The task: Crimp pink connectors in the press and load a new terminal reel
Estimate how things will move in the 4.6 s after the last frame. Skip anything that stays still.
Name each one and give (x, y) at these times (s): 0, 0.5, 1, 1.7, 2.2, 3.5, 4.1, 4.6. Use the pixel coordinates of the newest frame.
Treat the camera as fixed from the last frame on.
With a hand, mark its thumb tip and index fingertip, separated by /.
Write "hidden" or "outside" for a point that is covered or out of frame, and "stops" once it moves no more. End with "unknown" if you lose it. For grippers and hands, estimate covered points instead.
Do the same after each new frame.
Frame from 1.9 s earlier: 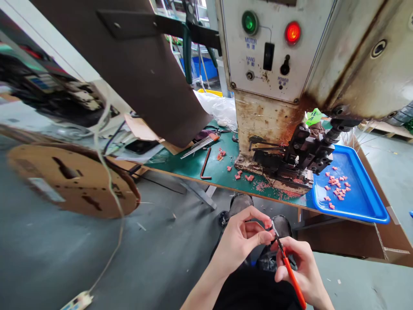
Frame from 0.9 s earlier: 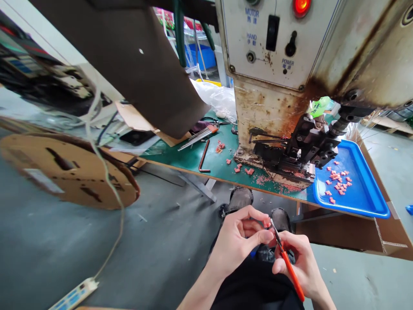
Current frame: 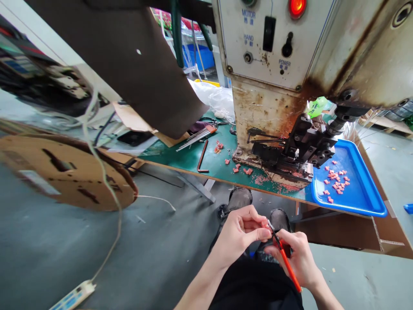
red-handled scissors: (284, 257) (291, 255) (292, 240) (297, 244) (300, 238) (362, 274) (356, 276) (368, 272)
small pink connector: (266, 225) (238, 173) hidden hidden hidden hidden hidden hidden
small pink connector: hidden hidden (233, 172) (275, 226) (277, 227) (357, 236) (354, 236) (365, 237)
left hand: (275, 234)/(261, 228) (244, 176)/(236, 179) (235, 174)/(230, 173) (279, 228)/(274, 227) (282, 228)/(278, 230) (365, 238)/(356, 238) (359, 239)/(354, 240) (370, 239)/(365, 239)
right hand: (261, 253)/(275, 259) (271, 255)/(278, 256) (271, 232)/(275, 229) (280, 230)/(282, 232) (280, 225)/(286, 225) (357, 271)/(350, 256) (337, 262)/(344, 258) (348, 249)/(356, 256)

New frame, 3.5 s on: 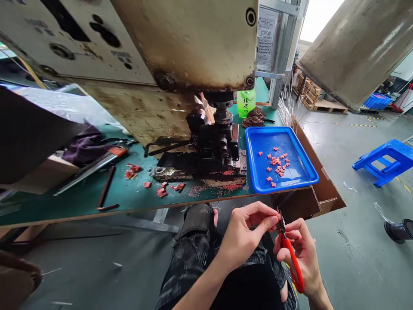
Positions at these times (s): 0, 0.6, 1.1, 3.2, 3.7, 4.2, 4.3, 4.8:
red-handled scissors: (289, 251) (288, 254) (299, 245) hidden hidden (207, 259) (200, 254) (161, 230)
small pink connector: (279, 218) (275, 220) (289, 215) hidden hidden hidden hidden hidden
strip of pink connectors: (133, 171) (133, 171) (133, 171) (133, 171) (133, 171) (116, 181) (118, 187) (147, 229)
left hand: (283, 218)/(279, 220) (278, 221)/(276, 223) (292, 216)/(290, 217) (123, 177)/(133, 171) (110, 178)/(125, 170) (110, 179)/(123, 175) (110, 187)/(116, 183) (102, 243)/(123, 233)
right hand: (278, 253)/(285, 237) (267, 252)/(282, 241) (279, 232)/(292, 234) unknown

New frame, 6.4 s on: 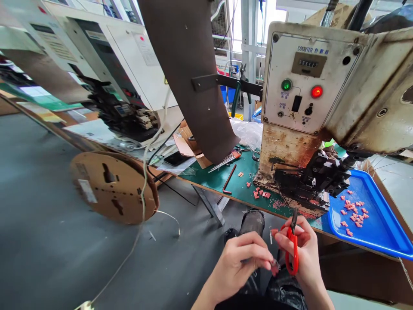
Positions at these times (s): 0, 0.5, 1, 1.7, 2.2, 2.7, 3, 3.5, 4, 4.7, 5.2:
red-handled scissors: (292, 244) (311, 248) (347, 273) outside outside outside outside outside outside hidden hidden
strip of pink connectors: (274, 266) (235, 174) (236, 173) (236, 173) (236, 173) (236, 173) (236, 173) (236, 173) (236, 173) (236, 173) (232, 177)
small pink connector: (274, 232) (295, 236) (333, 245) (403, 272) (409, 275) (412, 276) outside outside outside (309, 213) hidden
left hand: (263, 249)/(268, 259) (243, 171)/(244, 173) (333, 245)/(328, 249) (409, 274)/(398, 272) outside/(408, 278) outside/(411, 279) outside outside outside (307, 211)/(310, 215) (234, 179)/(239, 179)
right hand: (276, 235)/(288, 227) (294, 241)/(304, 232) unknown

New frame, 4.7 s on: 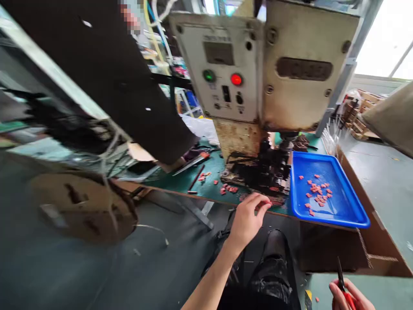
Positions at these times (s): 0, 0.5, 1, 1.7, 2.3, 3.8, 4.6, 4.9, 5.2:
red-handled scissors: hidden hidden (256, 259) (249, 246) (258, 239) (262, 238) (235, 252) stops
strip of pink connectors: (203, 177) (199, 180) (194, 181) (236, 237) (241, 234) (248, 236) (226, 217) (227, 221) (230, 226)
left hand: (267, 202)/(270, 205) (198, 181)/(203, 181) (191, 183)/(194, 186) (225, 234)/(232, 235) (230, 229)/(230, 237) (243, 238)/(244, 240) (220, 208)/(223, 216) (221, 211)/(224, 218) (224, 216)/(227, 221)

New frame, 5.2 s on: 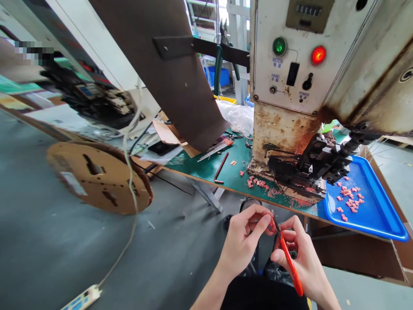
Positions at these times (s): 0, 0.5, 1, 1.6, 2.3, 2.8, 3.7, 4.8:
red-handled scissors: (286, 255) (292, 256) (293, 260) (298, 265) (337, 269) outside outside outside
strip of pink connectors: (272, 223) (275, 229) (277, 233) (283, 236) (318, 238) outside outside outside
left hand: (275, 216)/(272, 219) (276, 221)/(277, 226) (275, 224)/(278, 231) (284, 226)/(283, 235) (324, 229)/(322, 238) outside outside outside
right hand: (271, 255)/(278, 241) (276, 251)/(284, 246) (268, 251)/(291, 250) (272, 254)/(296, 256) (309, 245)/(333, 258) outside outside outside

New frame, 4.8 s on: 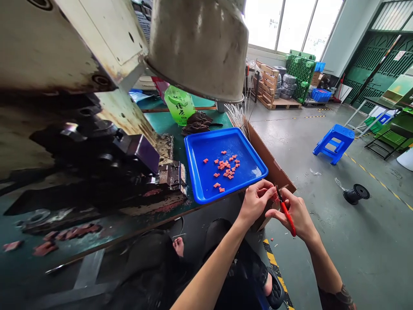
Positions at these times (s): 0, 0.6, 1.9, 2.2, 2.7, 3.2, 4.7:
red-handled scissors: (286, 212) (288, 207) (264, 211) (266, 217) (263, 215) (262, 213) (260, 231)
strip of pink connectors: (275, 196) (273, 194) (251, 206) (249, 212) (246, 210) (245, 210) (245, 202)
left hand: (279, 187)/(275, 193) (274, 183)/(271, 188) (160, 233)/(168, 229) (251, 201)/(254, 208) (245, 198)/(248, 205) (245, 201)/(245, 208) (249, 198)/(243, 203)
right hand: (264, 210)/(281, 208) (273, 194)/(276, 197) (248, 201)/(253, 207) (244, 219)/(252, 218) (246, 207)/(249, 210) (246, 206)/(250, 211) (246, 232)/(257, 226)

